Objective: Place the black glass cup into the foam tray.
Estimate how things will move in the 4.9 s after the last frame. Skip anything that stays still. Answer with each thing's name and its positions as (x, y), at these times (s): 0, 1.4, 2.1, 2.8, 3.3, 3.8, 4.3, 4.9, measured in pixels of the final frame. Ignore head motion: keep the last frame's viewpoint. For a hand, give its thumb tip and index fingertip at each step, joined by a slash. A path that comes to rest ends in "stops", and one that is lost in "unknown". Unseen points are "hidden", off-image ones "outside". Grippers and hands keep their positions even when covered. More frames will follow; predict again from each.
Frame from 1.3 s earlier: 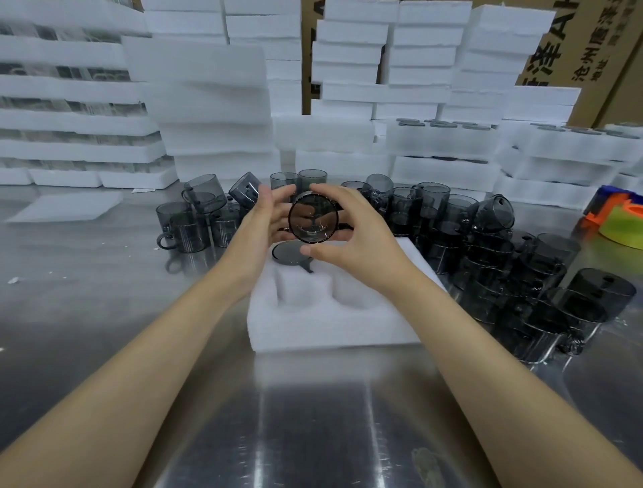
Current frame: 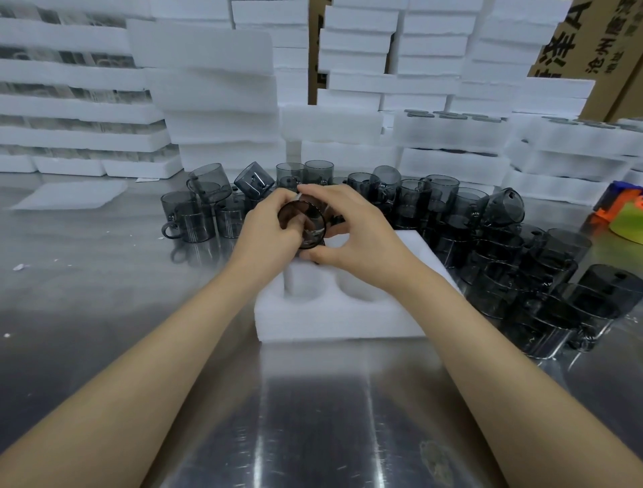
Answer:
black glass cup: (303, 223) (326, 202) (318, 215) (366, 186) (370, 194) (345, 233) (352, 241) (349, 243)
left hand: (297, 216)/(308, 208) (295, 223)/(324, 207) (310, 236)/(319, 229) (279, 210)/(270, 216) (249, 220)/(241, 218) (241, 224)/(249, 215) (257, 221)/(258, 219) (239, 227)/(239, 210)
right hand: (302, 253)/(299, 185) (319, 227)/(331, 164) (321, 235)/(315, 179) (346, 205)/(374, 162) (349, 188)/(370, 179) (330, 217)/(349, 209) (342, 231)/(367, 251) (342, 250)/(342, 232)

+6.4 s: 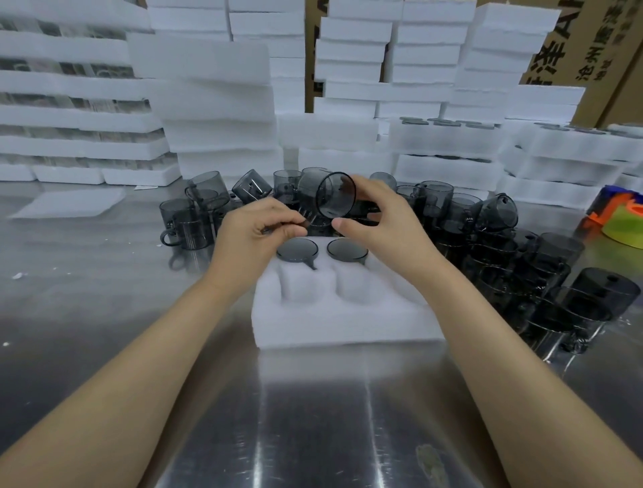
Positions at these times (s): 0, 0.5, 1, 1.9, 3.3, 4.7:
black glass cup: (332, 196) (321, 201) (393, 204) hidden hidden (399, 249)
black glass cup: (462, 210) (462, 210) (462, 210) (462, 210) (330, 199) (304, 245)
left hand: (303, 228)/(308, 216) (307, 237)/(312, 237) (311, 232)/(316, 229) (309, 230)/(315, 228) (314, 238)/(301, 168) (255, 220)/(270, 182)
right hand: (334, 219)/(333, 178) (304, 235)/(322, 170) (379, 203)/(384, 172) (352, 231)/(359, 211) (354, 219)/(350, 216) (307, 249)/(290, 206)

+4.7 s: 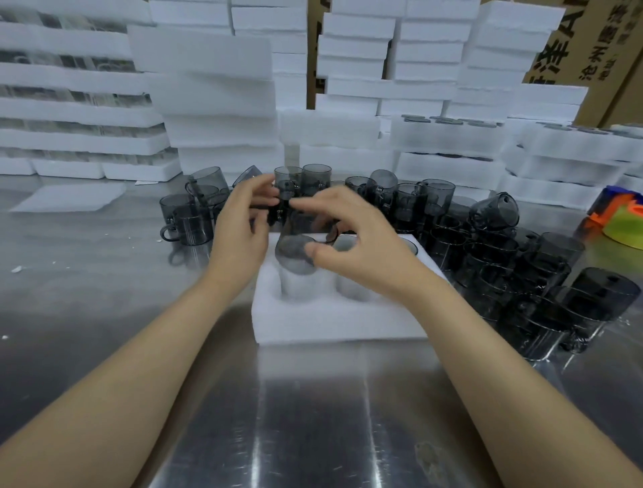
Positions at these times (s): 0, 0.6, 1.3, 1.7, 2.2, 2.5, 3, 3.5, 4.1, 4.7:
black glass cup: (304, 241) (296, 271) (295, 284) (295, 283) (294, 282) (294, 281) (298, 285) stops
black glass cup: (208, 185) (208, 185) (208, 185) (208, 185) (205, 184) (209, 186) (249, 144) (342, 193) (331, 206) (361, 271)
left hand: (255, 216)/(271, 178) (255, 225)/(277, 215) (223, 218)/(234, 201) (231, 204)/(226, 174) (227, 204)/(222, 189) (225, 201)/(230, 188) (253, 173)/(263, 167) (328, 211)/(340, 177) (310, 232)/(324, 177) (315, 224)/(325, 182)
right hand: (308, 245)/(291, 202) (299, 283)/(270, 248) (281, 296)/(273, 275) (279, 296)/(269, 275) (278, 294)/(269, 274) (277, 296)/(268, 273) (291, 249)/(287, 235) (331, 219)/(345, 164) (303, 231)/(319, 176) (347, 289)/(338, 266)

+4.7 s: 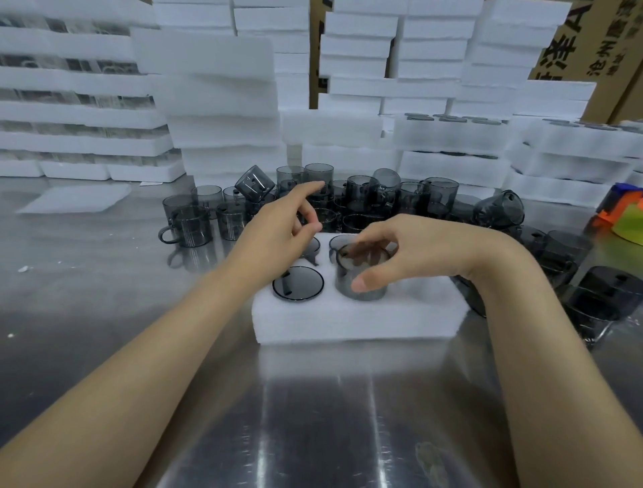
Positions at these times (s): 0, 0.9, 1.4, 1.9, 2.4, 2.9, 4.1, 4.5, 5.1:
white foam tray: (354, 292) (354, 292) (354, 292) (354, 292) (354, 292) (354, 292) (320, 279) stops
black glass cup: (362, 270) (360, 281) (320, 270) stops
black glass cup: (192, 227) (187, 226) (273, 173) (352, 204) (377, 189) (385, 189) (375, 258) (375, 264) (373, 267)
left hand: (317, 223)/(326, 181) (210, 231)/(193, 226) (280, 190)/(281, 185) (333, 215)/(321, 188) (385, 312)/(390, 269) (356, 267)/(377, 246) (316, 262)/(323, 252) (321, 249)/(324, 251) (326, 228)/(310, 250)
right hand: (347, 288)/(339, 265) (336, 299)/(321, 271) (347, 210)/(339, 205) (328, 237)/(340, 180) (358, 212)/(376, 167) (359, 207)/(385, 178) (356, 266)/(362, 232) (346, 251)/(352, 247) (378, 280)/(362, 260)

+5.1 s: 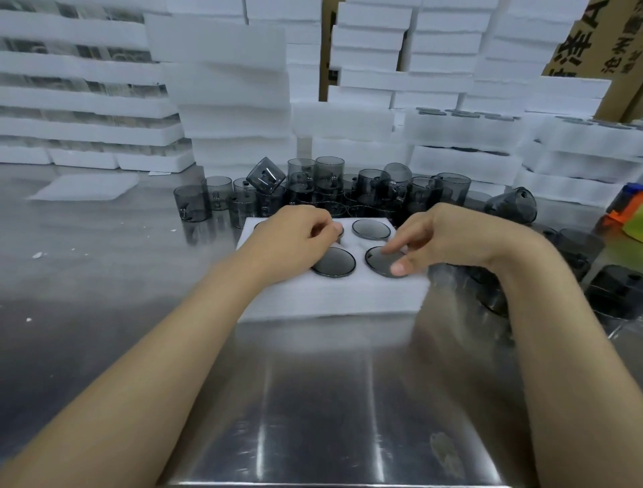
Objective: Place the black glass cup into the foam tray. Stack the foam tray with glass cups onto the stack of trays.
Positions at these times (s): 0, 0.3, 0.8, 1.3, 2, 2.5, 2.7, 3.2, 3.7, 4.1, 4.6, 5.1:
white foam tray: (332, 269) (332, 269) (332, 269) (328, 268) (337, 234) (319, 183) (328, 185) (426, 62) (486, 73) (472, 97) stops
white foam tray: (343, 121) (343, 121) (343, 121) (343, 121) (343, 121) (343, 121) (343, 121) (343, 121) (343, 121) (343, 121) (327, 116) (352, 55)
black glass cup: (335, 230) (335, 230) (335, 230) (335, 230) (344, 195) (317, 140) (330, 140) (444, 30) (492, 53) hidden hidden hidden
black glass cup: (371, 229) (371, 229) (371, 229) (371, 229) (387, 208) (361, 141) (377, 140) (493, 44) hidden hidden hidden hidden
black glass cup: (314, 278) (314, 278) (314, 278) (314, 278) (294, 210) (271, 167) (283, 173) (393, 54) hidden hidden hidden hidden
black glass cup: (334, 262) (334, 262) (334, 262) (334, 262) (354, 229) (333, 168) (345, 172) (450, 70) hidden hidden hidden hidden
black glass cup: (387, 261) (387, 260) (388, 261) (388, 261) (407, 244) (380, 168) hidden hidden hidden hidden hidden hidden
left hand: (340, 220)/(324, 242) (337, 218)/(329, 240) (228, 183)/(244, 192) (265, 207)/(243, 231) (279, 168)/(301, 192) (257, 161)/(277, 166) (266, 164)/(287, 170) (312, 215)/(317, 199) (304, 216)/(321, 222) (306, 222)/(324, 230) (310, 218)/(326, 233) (314, 217)/(327, 234)
right hand: (394, 274)/(376, 254) (393, 275)/(376, 247) (373, 250)/(374, 244) (369, 236)/(382, 245) (384, 210)/(401, 231) (349, 230)/(347, 171) (371, 224)/(361, 174) (454, 129)/(460, 88) (508, 91)/(509, 62) (476, 108)/(470, 67) (356, 125)/(339, 99) (375, 97)/(361, 72)

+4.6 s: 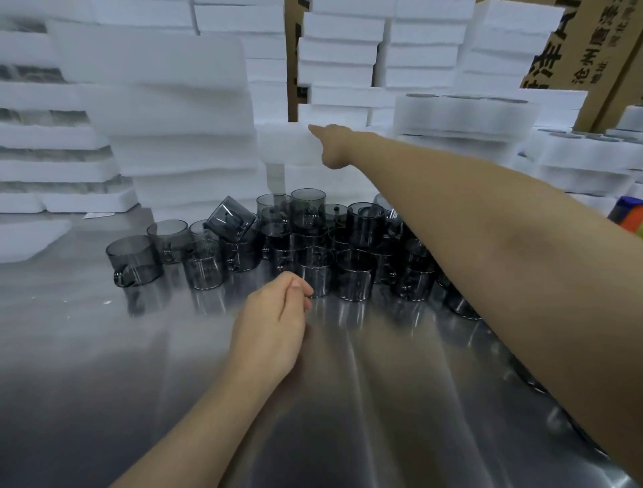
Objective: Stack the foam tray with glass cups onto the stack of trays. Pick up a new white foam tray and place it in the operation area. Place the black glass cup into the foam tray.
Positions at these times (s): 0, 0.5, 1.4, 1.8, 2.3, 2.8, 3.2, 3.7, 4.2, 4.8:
white foam tray: (301, 144) (328, 69) (317, 376) (325, 386) (352, 384) (363, 391) stops
black glass cup: hidden hidden hidden (454, 226) (432, 214) (331, 246) (326, 261) (317, 277) (297, 290) (278, 299)
left hand: (291, 278)/(313, 296) (296, 278)/(314, 295) (223, 279)/(237, 256) (234, 309)/(268, 268) (245, 318)/(284, 284) (260, 305)/(286, 285) (299, 298)/(316, 231) (312, 317)/(310, 241) (325, 344)/(321, 246) (304, 325)/(317, 260)
right hand: (335, 150)/(313, 121) (358, 118)/(338, 90) (456, 223)/(427, 203) (436, 257)/(422, 211) (443, 227)/(436, 194) (356, 279)/(346, 265) (355, 286)/(343, 286) (349, 294)/(344, 273) (328, 315)/(314, 289) (320, 343)/(293, 307)

